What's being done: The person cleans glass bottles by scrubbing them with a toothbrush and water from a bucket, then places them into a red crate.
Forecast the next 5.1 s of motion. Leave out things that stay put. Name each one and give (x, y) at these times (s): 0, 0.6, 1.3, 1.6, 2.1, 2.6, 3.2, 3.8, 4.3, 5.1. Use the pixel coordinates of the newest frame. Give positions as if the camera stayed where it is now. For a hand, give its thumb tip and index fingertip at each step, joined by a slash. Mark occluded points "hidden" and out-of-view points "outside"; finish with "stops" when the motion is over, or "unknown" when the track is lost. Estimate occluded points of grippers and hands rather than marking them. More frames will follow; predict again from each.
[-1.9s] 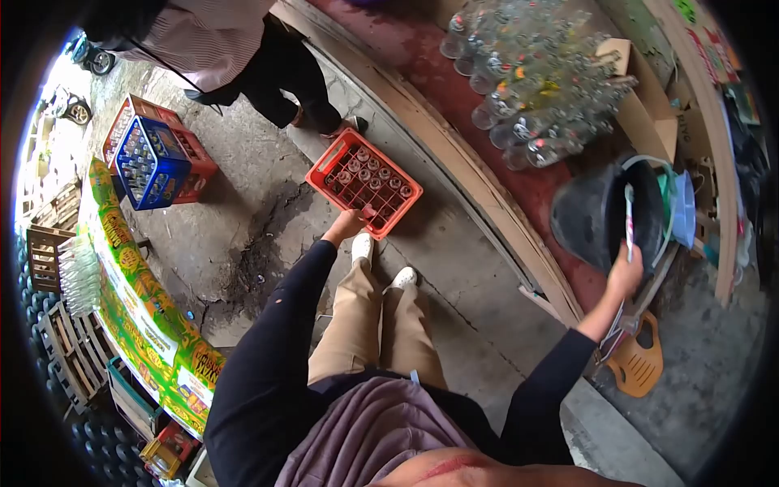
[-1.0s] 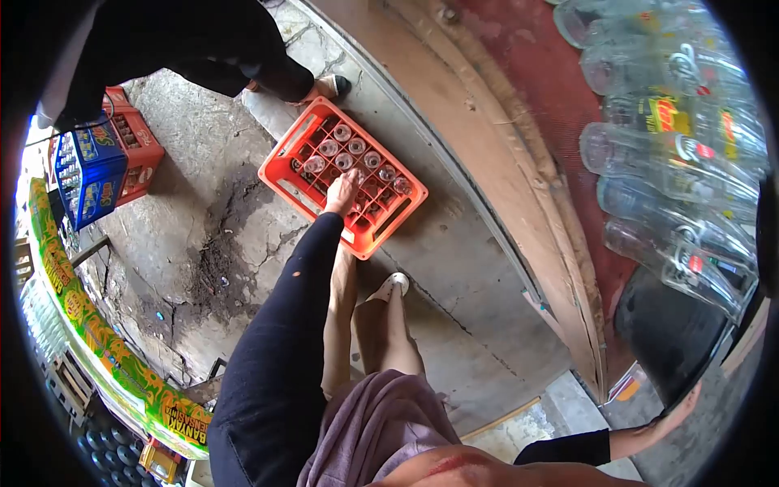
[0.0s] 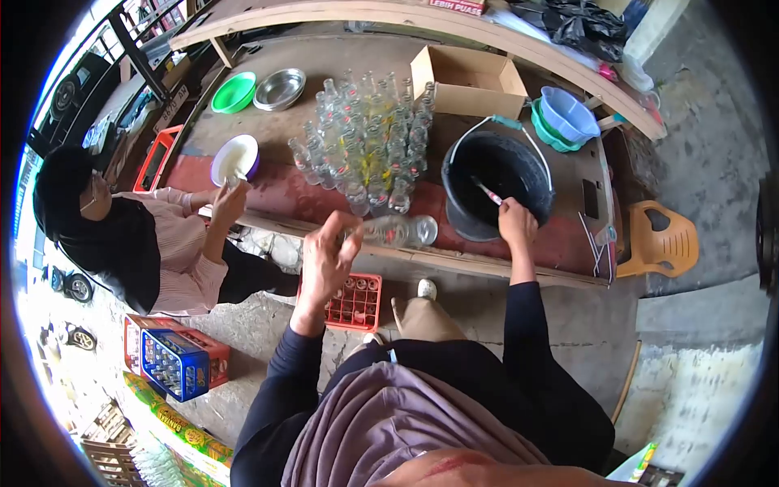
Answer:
pink and white toothbrush: (492, 195) (515, 182) (495, 179) stops
clear glass bottle: (392, 231) (481, 171) (474, 178) stops
left hand: (362, 229)/(356, 223) (482, 159)/(474, 156) (473, 177)/(469, 166) (475, 177)/(464, 168) (472, 175)/(469, 160) (478, 176)/(470, 164) (486, 176)/(472, 166) (484, 175)/(472, 166) stops
right hand: (504, 200)/(506, 204) (526, 187)/(527, 185) (513, 193)/(509, 189) (511, 194)/(505, 187) stops

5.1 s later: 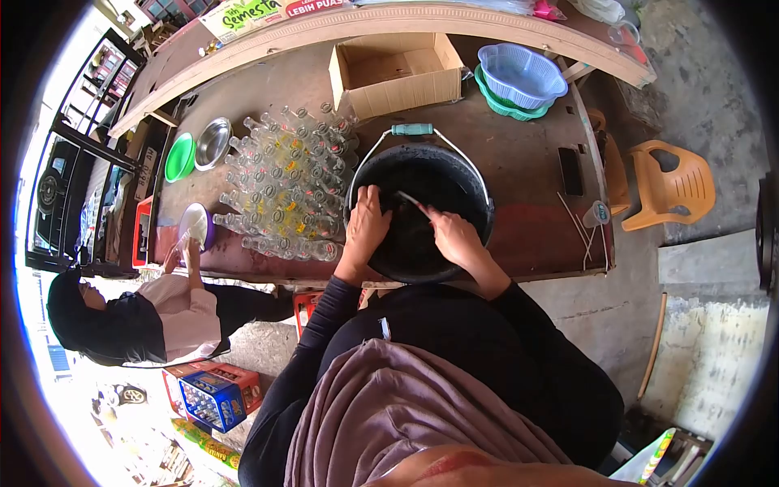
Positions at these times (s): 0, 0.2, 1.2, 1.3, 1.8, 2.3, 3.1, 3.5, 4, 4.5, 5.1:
pink and white toothbrush: (417, 203) (415, 207) (410, 208) (405, 209) (407, 201) (421, 195) (403, 210) (421, 208) (409, 210) (403, 213) (412, 215)
clear glass bottle: (396, 207) (399, 210) (396, 214) (386, 216) (363, 224) (370, 210) (386, 216) (392, 215) (387, 219) (390, 222) (394, 223)
left hand: (393, 205)/(377, 195) (393, 208)/(378, 199) (395, 207)/(384, 199) (376, 213)/(369, 205) (344, 236)/(343, 225) (346, 222)/(340, 212) (375, 218)/(380, 207) (381, 217)/(377, 201) (383, 216)/(374, 203) (387, 215)/(378, 201) (389, 222)/(382, 205)
right hand: (437, 221)/(430, 204) (435, 223)/(428, 207) (435, 225)/(424, 210) (435, 227)/(424, 211) (437, 224)/(425, 203) (443, 220)/(434, 197) (428, 222)/(416, 207) (436, 224)/(427, 208) (430, 224)/(421, 208) (427, 226)/(413, 210) (430, 228)/(423, 214)

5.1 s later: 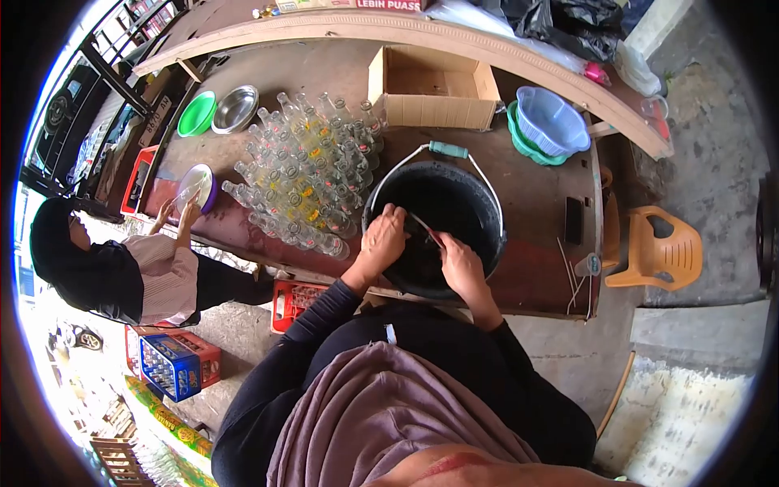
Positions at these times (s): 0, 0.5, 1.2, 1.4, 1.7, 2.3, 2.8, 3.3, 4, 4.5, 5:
pink and white toothbrush: (428, 230) (427, 227) (441, 229) (429, 225) (435, 229) (447, 230) (450, 230) (460, 223) (457, 194) (454, 198) (452, 190)
clear glass bottle: (409, 234) (411, 227) (417, 225) (416, 222) (412, 225) (419, 219) (419, 208) (427, 220) stops
left hand: (405, 231)/(402, 213) (411, 229)/(404, 209) (408, 226)/(407, 211) (409, 221)/(406, 205) (409, 226)/(405, 213) (405, 221)/(411, 209) (428, 205)/(424, 189) (439, 223)/(442, 204) (438, 222)/(440, 200) (437, 225)/(445, 207) (435, 220)/(442, 197)
right hand: (443, 246)/(439, 231) (441, 248)/(436, 230) (448, 248)/(446, 232) (441, 247)/(439, 230) (447, 247)/(444, 230) (456, 250)/(456, 236) (454, 249)/(454, 234) (486, 238)/(486, 231) (479, 165)/(473, 170) (467, 169)/(461, 182) (454, 164)/(452, 178)

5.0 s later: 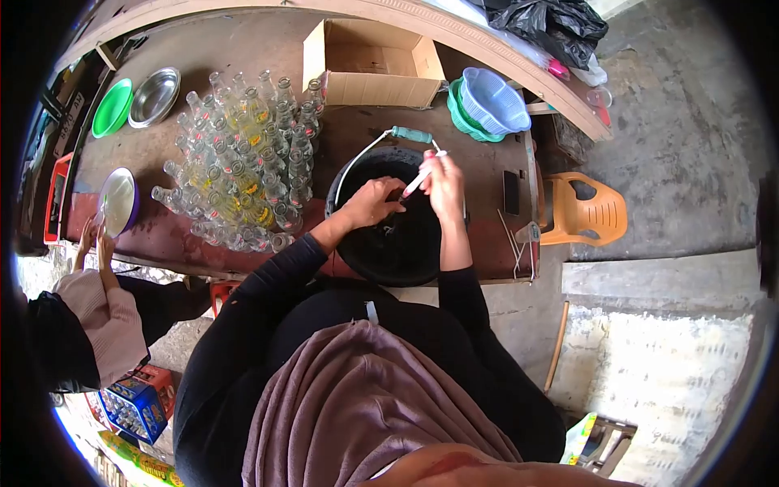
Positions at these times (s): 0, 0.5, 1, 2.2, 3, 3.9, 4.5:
right hand: (424, 151)/(418, 165) (411, 158)/(408, 173) (435, 151)/(424, 164) (416, 155)/(412, 174) (442, 141)/(429, 150) (416, 146)/(409, 163) (406, 157)/(404, 172)

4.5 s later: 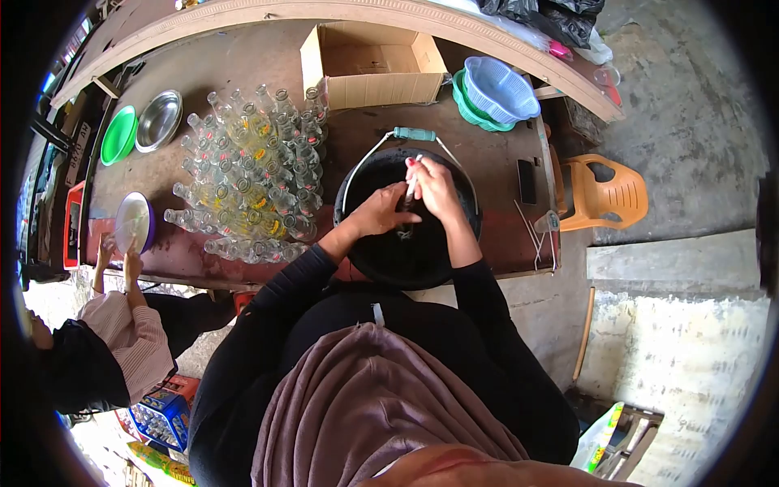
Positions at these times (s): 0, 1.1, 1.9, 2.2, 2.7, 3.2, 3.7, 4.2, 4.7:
pink and white toothbrush: (413, 184) (442, 183) (437, 216) (419, 217) (410, 216) (420, 213) (423, 220) (418, 218) (410, 220)
clear glass bottle: (404, 220) (406, 219) (395, 211) (393, 214) (390, 212) (391, 210) (395, 215) stops
left hand: (414, 214)/(415, 185) (411, 220)/(412, 200) (381, 222)/(376, 209) (388, 215)/(379, 207) (385, 208)/(382, 191) (383, 214)/(379, 198) stops
right hand: (410, 158)/(410, 173) (474, 151)/(460, 155) (449, 229)/(450, 220) (431, 245)/(430, 227) (430, 238)/(427, 220) (433, 236)/(431, 217) (430, 241)/(430, 224) (425, 242)/(424, 224) (424, 245)/(420, 227)

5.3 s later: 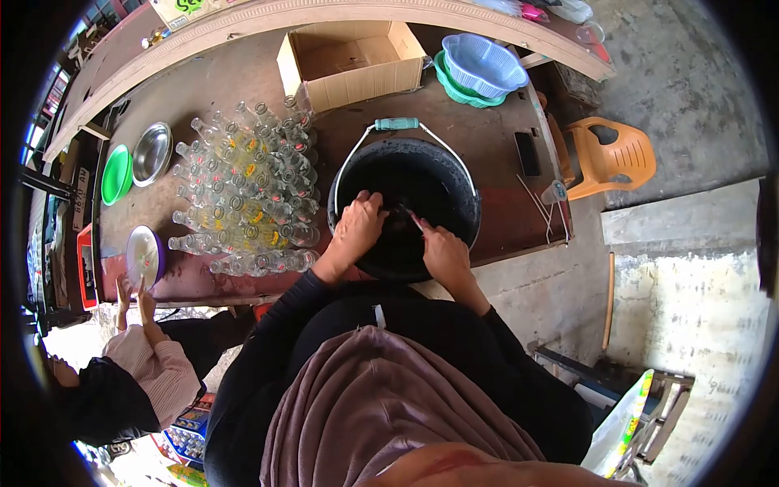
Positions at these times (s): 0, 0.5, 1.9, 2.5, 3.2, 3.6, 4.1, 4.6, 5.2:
pink and white toothbrush: (414, 218) (408, 206) (409, 210) (415, 207) (436, 197) (413, 184) (425, 169) (404, 182) (401, 176)
left hand: (382, 212)/(379, 201) (380, 208)/(372, 192) (379, 212)/(375, 197) (389, 210)/(384, 191) (409, 215)/(403, 192) (409, 215)/(403, 193) (407, 204)/(403, 186) (404, 204)/(404, 183) (399, 205)/(404, 177)
right hand: (427, 236)/(422, 219) (431, 231)/(427, 213) (427, 232)/(418, 211) (432, 226)/(423, 208) (472, 196)/(466, 191) (401, 175)/(414, 175) (443, 122)/(430, 141) (396, 142)/(400, 163) (394, 135)/(396, 155)

